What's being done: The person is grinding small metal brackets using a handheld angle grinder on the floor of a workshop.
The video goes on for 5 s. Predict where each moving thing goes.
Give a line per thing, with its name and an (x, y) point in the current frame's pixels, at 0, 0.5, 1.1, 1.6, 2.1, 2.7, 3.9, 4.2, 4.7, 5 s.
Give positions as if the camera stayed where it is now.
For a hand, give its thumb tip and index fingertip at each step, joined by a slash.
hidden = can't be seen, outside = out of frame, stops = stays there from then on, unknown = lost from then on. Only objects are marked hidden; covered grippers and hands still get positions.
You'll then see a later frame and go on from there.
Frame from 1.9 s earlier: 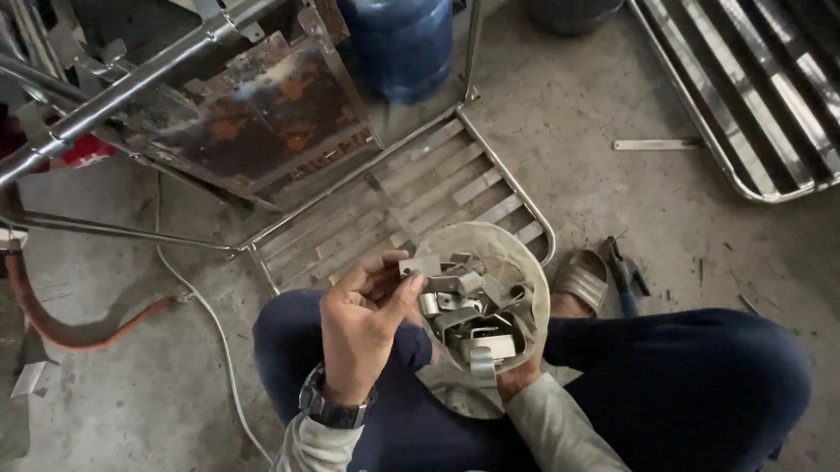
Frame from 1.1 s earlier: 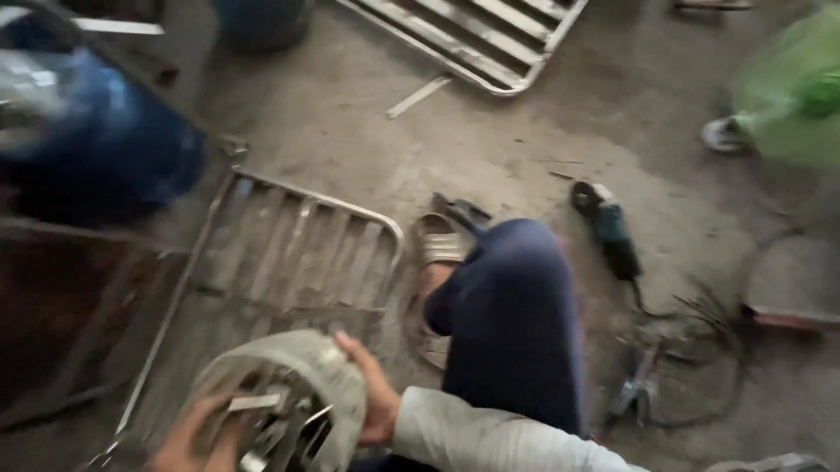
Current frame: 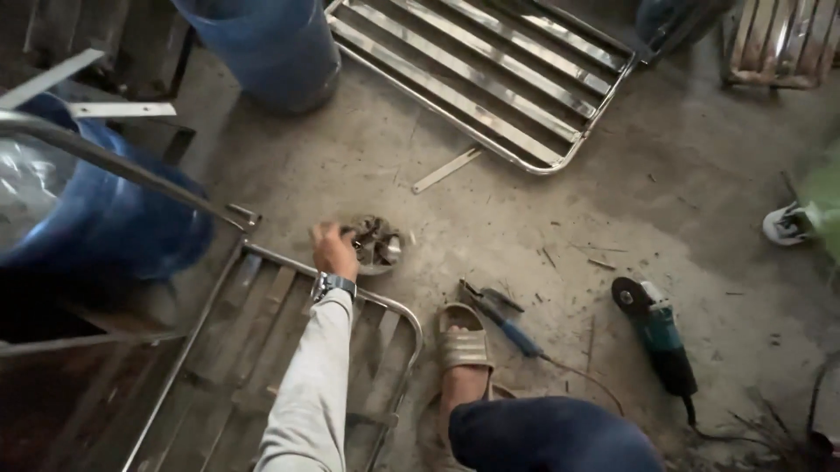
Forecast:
small flat metal bracket: hidden (285, 318) outside outside (301, 462) (492, 258) (517, 262) stops
blue-handled welding electrode holder: (501, 320) (501, 320) (497, 311) (561, 377) (629, 448) (630, 440) stops
teal and black angle grinder: (659, 336) (659, 336) (659, 336) (659, 336) (659, 336) (653, 323) (572, 270) (575, 279) (571, 285) (569, 286)
left hand: (351, 228)/(341, 221) (288, 303)/(284, 302) outside outside (318, 461)/(312, 440) (496, 263)/(488, 252) (516, 271)/(512, 259) (521, 271)/(515, 262) (511, 266)/(511, 268) (505, 261)/(507, 261)

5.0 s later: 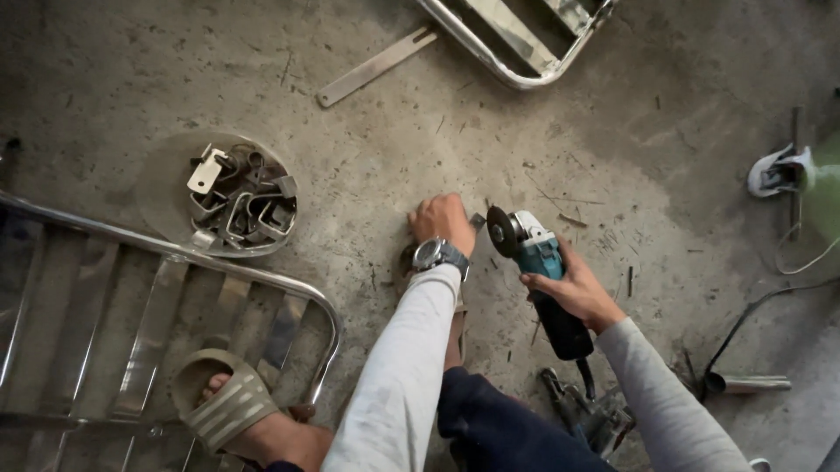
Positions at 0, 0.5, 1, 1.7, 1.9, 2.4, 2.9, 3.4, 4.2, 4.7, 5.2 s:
teal and black angle grinder: (543, 273) (542, 270) (543, 269) (560, 285) (548, 279) (545, 268) (544, 264) (542, 265) (545, 269) stops
left hand: (458, 217)/(460, 217) (455, 218)/(460, 218) (461, 223)/(461, 220) (476, 232)/(463, 217) (468, 230)/(461, 227) (459, 221)/(462, 222) (469, 221)/(464, 222) (475, 225)/(463, 225) (483, 217)/(465, 221) (474, 220)/(463, 222) (465, 219)/(463, 220)
right hand: (523, 278)/(539, 235) (523, 277)/(535, 234) (507, 287)/(532, 239) (539, 284)/(553, 260) (530, 279)/(543, 250) (523, 273)/(537, 229) (516, 280)/(533, 236) (509, 277)/(532, 233) (515, 279)/(535, 240) (542, 266)/(540, 247) (518, 281)/(533, 250)

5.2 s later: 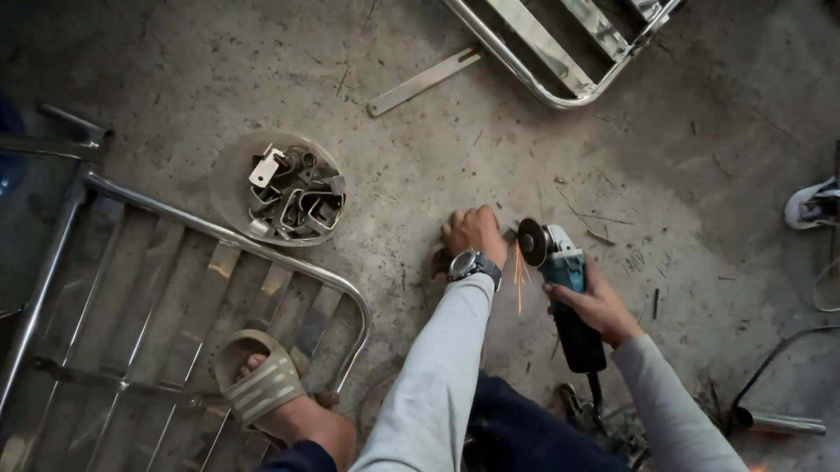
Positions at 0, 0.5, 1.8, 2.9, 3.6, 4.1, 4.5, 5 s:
teal and black angle grinder: (566, 285) (594, 315) (582, 325) (582, 317) (577, 321) (576, 323) (583, 323) (573, 306)
left hand: (494, 229)/(491, 230) (500, 244)/(508, 233) (497, 242)/(506, 228) (507, 243)/(503, 227) (501, 243)/(507, 227) (501, 242)/(507, 229) (499, 243)/(505, 231) (507, 236)/(507, 228)
right hand: (542, 292)/(559, 263) (569, 315)/(585, 285) (598, 304)/(585, 269) (612, 300)/(594, 265) (609, 303)/(588, 268) (605, 289)/(569, 289) (567, 315)/(586, 271) (554, 308)/(568, 259)

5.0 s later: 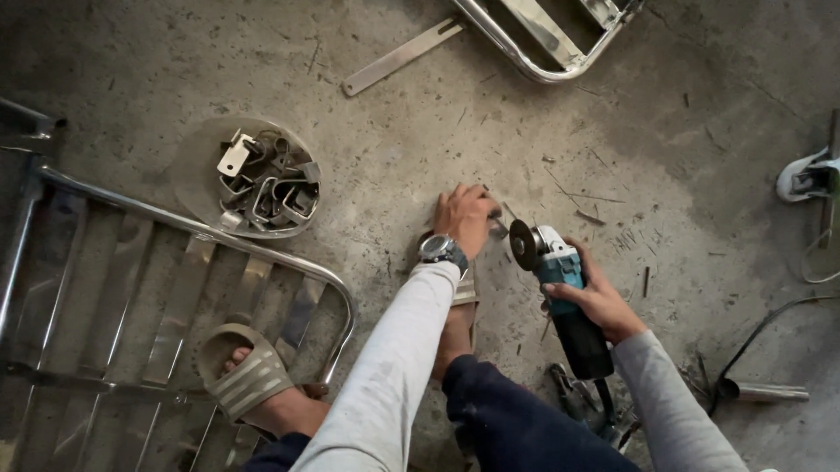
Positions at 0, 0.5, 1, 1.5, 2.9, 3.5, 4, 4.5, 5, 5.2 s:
left hand: (497, 219)/(496, 210) (493, 218)/(492, 207) (483, 214)/(481, 211) (491, 217)/(481, 208) (499, 220)/(486, 217) (496, 212)/(488, 213) (491, 224)/(498, 215) (491, 228)/(491, 224) stops
right hand: (545, 292)/(559, 241) (537, 290)/(556, 238) (535, 291)/(554, 238) (537, 286)/(554, 237) (536, 290)/(554, 247) (544, 288)/(550, 266) (552, 300)/(567, 251) (546, 289)/(563, 241) stops

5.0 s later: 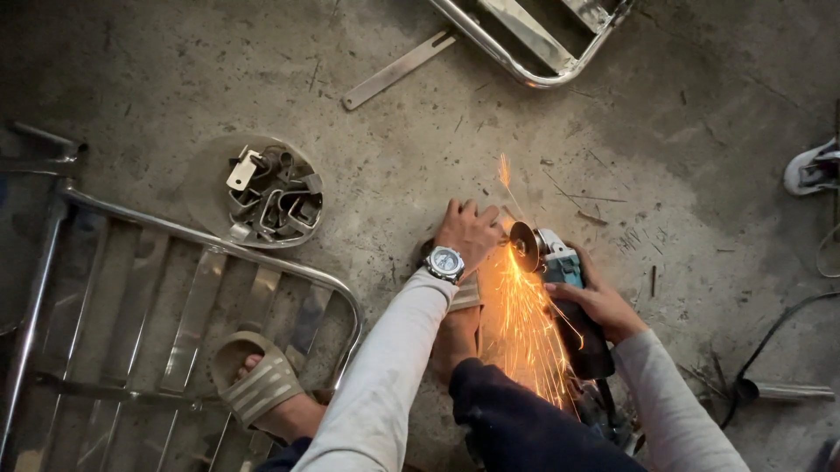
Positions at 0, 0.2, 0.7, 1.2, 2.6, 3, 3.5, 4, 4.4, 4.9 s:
small flat metal bracket: (503, 237) (503, 238) (504, 248) (505, 258) (505, 266) (510, 260) (505, 266) (507, 258) stops
teal and black angle grinder: (566, 288) (566, 288) (573, 295) (575, 319) (560, 321) (572, 328) (574, 322) (559, 322) (569, 320) (556, 316)
left hand: (488, 229)/(486, 233) (487, 227)/(486, 232) (490, 234)/(493, 224) (498, 253)/(494, 245) (501, 252)/(500, 247) (502, 250)/(501, 247) (502, 254)/(500, 250) (501, 250)/(499, 248) stops
right hand: (542, 291)/(554, 244) (541, 291)/(558, 242) (554, 296)/(576, 251) (558, 320)/(585, 269) (543, 324)/(565, 271) (553, 326)/(580, 277) (557, 330)/(566, 273) (539, 323)/(562, 273) (553, 319)/(580, 272) (541, 318)/(565, 269)

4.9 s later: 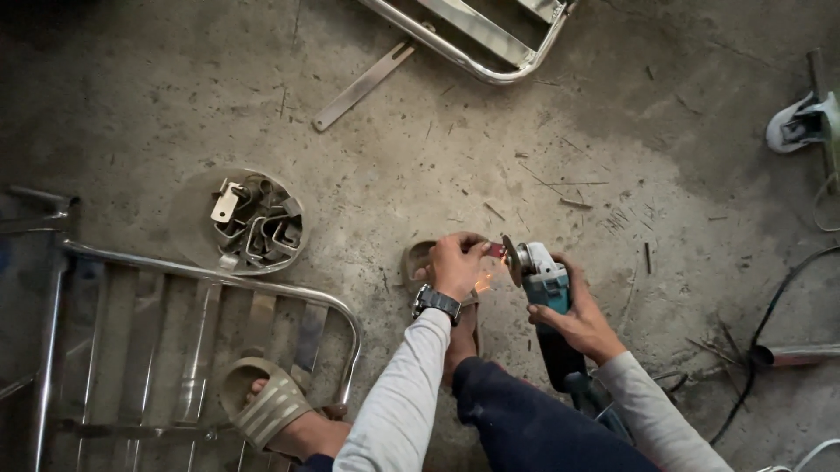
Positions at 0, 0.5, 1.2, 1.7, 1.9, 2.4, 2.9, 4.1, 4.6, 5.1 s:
small flat metal bracket: (493, 250) (495, 248) (493, 235) (494, 238) (493, 236) (470, 231) (481, 233) (495, 246) (497, 252) (497, 255)
left hand: (486, 243)/(484, 243) (486, 241)/(484, 240) (487, 234)/(483, 235) (486, 237)/(486, 238) (486, 237)/(482, 236) (470, 239)/(466, 237) (479, 240)/(476, 237) (492, 249)/(491, 246) stops
right hand: (534, 308)/(553, 256) (537, 307)/(557, 254) (538, 301)/(563, 253) (528, 299)/(555, 250) (525, 304)/(558, 253) (539, 309)/(569, 266) (541, 317)/(569, 272) (522, 308)/(551, 261) (539, 312)/(561, 257) (531, 313)/(549, 257)

